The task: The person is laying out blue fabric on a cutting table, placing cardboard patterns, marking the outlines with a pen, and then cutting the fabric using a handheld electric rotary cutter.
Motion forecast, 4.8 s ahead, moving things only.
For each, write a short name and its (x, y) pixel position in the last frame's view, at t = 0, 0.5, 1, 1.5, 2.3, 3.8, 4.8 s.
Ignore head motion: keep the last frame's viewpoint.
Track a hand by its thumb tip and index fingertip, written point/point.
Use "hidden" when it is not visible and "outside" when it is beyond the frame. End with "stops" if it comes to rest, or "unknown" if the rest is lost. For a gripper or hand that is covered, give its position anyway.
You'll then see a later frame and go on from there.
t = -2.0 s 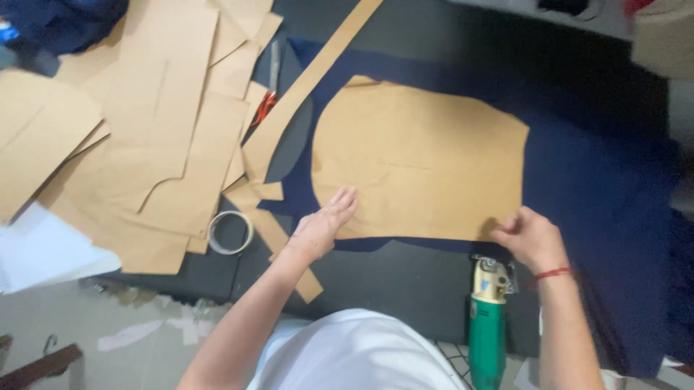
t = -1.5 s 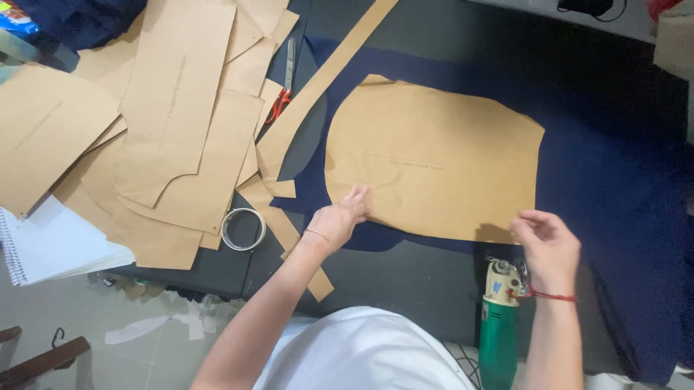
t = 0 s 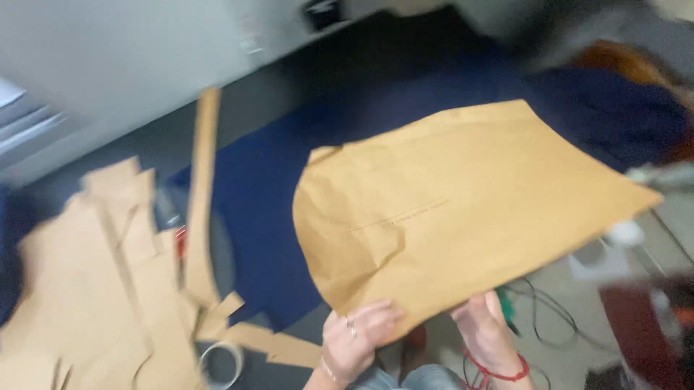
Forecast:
wide rounded cardboard sleeve pattern: (455, 211) outside outside hidden hidden hidden hidden
long narrow cardboard pattern strip: (201, 206) (201, 206) (201, 206) (201, 206) (195, 215) (311, 142) (299, 140)
left hand: (381, 332)/(392, 330) outside outside outside (187, 266)/(173, 250) (194, 197)/(190, 203) (172, 191)/(161, 197)
right hand: (473, 294)/(458, 262) outside outside outside (388, 285)/(383, 282) (387, 106)/(391, 101) (379, 101)/(385, 96)

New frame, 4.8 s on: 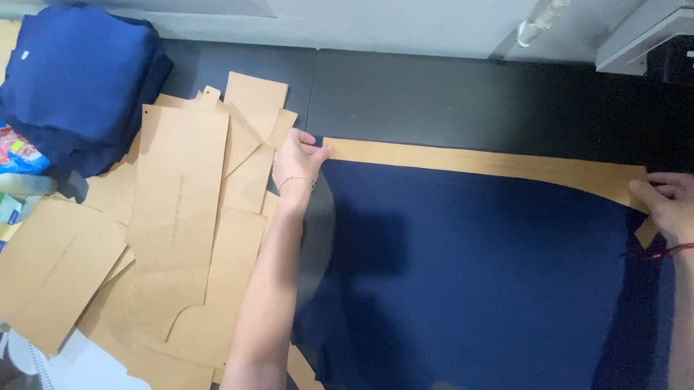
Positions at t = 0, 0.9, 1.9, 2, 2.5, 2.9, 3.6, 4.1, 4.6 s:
left hand: (328, 148)/(312, 146) (325, 147)/(321, 145) (429, 162)/(442, 159) (514, 181)/(527, 176) (619, 204)/(616, 195) (653, 205)/(632, 183) (674, 210)/(640, 184) (647, 196)/(642, 180) (653, 205)/(648, 187)
right hand: (632, 180)/(645, 177) (633, 183)/(645, 181) (631, 182)/(641, 181) (628, 182)/(640, 180) (670, 207)/(677, 206) (671, 223)/outside (681, 181)/(689, 177) (652, 164)/(659, 158) (664, 192)/(675, 187)

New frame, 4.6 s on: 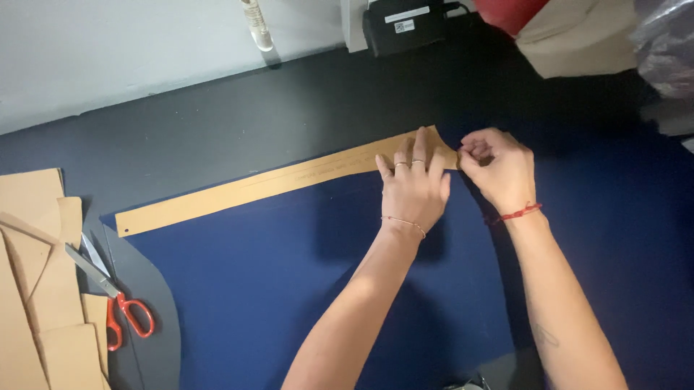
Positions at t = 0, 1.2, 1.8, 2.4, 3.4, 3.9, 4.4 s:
left hand: (446, 171)/(436, 155) (475, 231)/(485, 170) (461, 221)/(464, 152) (430, 163)/(440, 134) (389, 159)/(404, 146) (242, 196)/(255, 191) (271, 190)/(290, 184)
right hand: (459, 151)/(464, 144) (511, 164)/(515, 157) (477, 175)/(490, 170) (473, 170)/(483, 164) (423, 159)/(434, 148) (410, 160)/(415, 152) (323, 185)/(330, 174)

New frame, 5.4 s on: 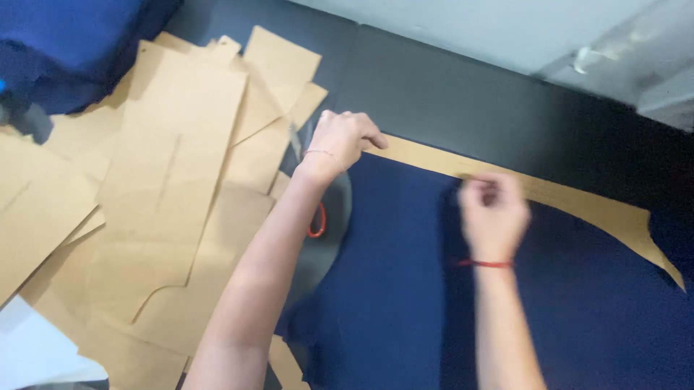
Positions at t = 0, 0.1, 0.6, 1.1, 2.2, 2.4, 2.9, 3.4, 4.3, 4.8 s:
long narrow cardboard pattern strip: (501, 180) (501, 180) (501, 180) (501, 180) (501, 180) (501, 180) (501, 180) (360, 242) (306, 286) (306, 286)
left hand: (370, 142)/(380, 148) (362, 139)/(375, 144) (354, 138)/(368, 140) (354, 136)/(373, 137) (390, 177)/(376, 153) (388, 176)/(375, 150) (362, 145)/(350, 131) (242, 349)/(234, 340) outside outside
right hand: (479, 186)/(482, 179) (414, 168)/(414, 163) (357, 152)/(365, 144) (446, 174)/(456, 168) (341, 139)/(342, 124) (345, 122)/(349, 110) (438, 351)/(429, 351) outside outside outside

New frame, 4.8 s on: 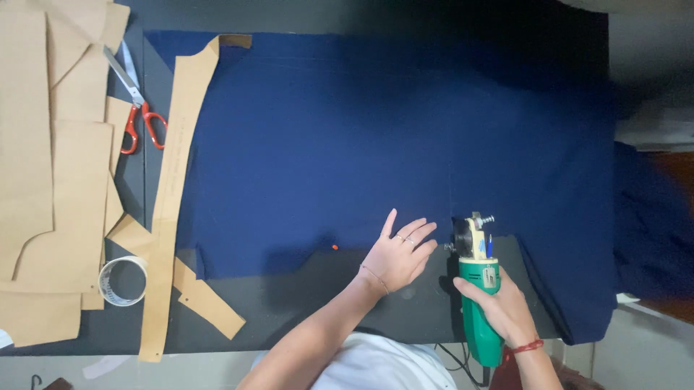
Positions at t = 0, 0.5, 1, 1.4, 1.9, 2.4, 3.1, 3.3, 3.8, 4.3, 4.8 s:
long narrow cardboard pattern strip: (169, 193) (169, 193) (169, 193) (169, 193) (169, 193) (169, 193) (169, 193) (171, 190) (154, 192) stops
green electric rotary cutter: (478, 290) (477, 235) (474, 165) (474, 118) (512, 84) (480, 65) (404, 55) (379, 49) (325, 43) (274, 32) (231, 25)
left hand: (427, 254)/(433, 247) (427, 251)/(430, 245) (426, 252)/(429, 244) (425, 253)/(429, 244) (370, 154)/(380, 147) (366, 153)/(373, 146) (346, 143)/(349, 120) (247, 108)/(223, 85) (215, 142)/(200, 114) (231, 155)/(222, 131) (230, 156)/(222, 132)
right hand: (457, 279)/(470, 272) (444, 228)/(469, 228) (451, 157)/(462, 162) (450, 113)/(461, 120) (510, 108)/(494, 85) (483, 89)/(459, 67) (404, 79)/(386, 58) (383, 75)/(370, 58) (325, 67)/(317, 50) (276, 55)/(276, 44) (235, 48)/(238, 37)

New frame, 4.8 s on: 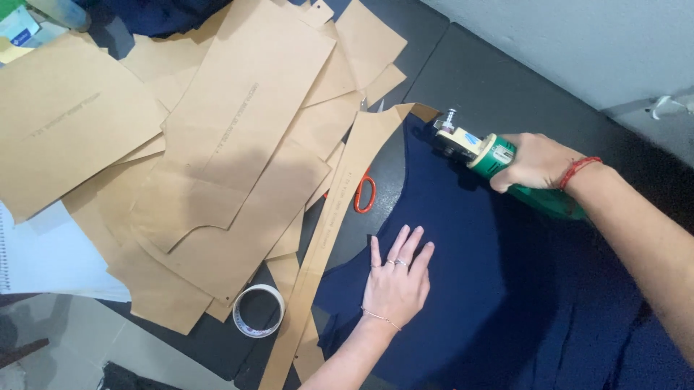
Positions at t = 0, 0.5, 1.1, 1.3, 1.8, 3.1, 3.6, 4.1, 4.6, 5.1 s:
green electric rotary cutter: (503, 163) (469, 149) outside outside outside outside outside outside outside (365, 376)
left hand: (426, 270)/(433, 246) (426, 270)/(433, 246) (458, 379)/(471, 365) outside outside outside outside (332, 365)/(333, 360) (323, 349)/(332, 362) (309, 350)/(316, 355)
right hand: (499, 188)/(495, 169) (464, 179)/(464, 150) outside outside outside outside outside/(449, 385) outside outside (339, 365)/(363, 356)

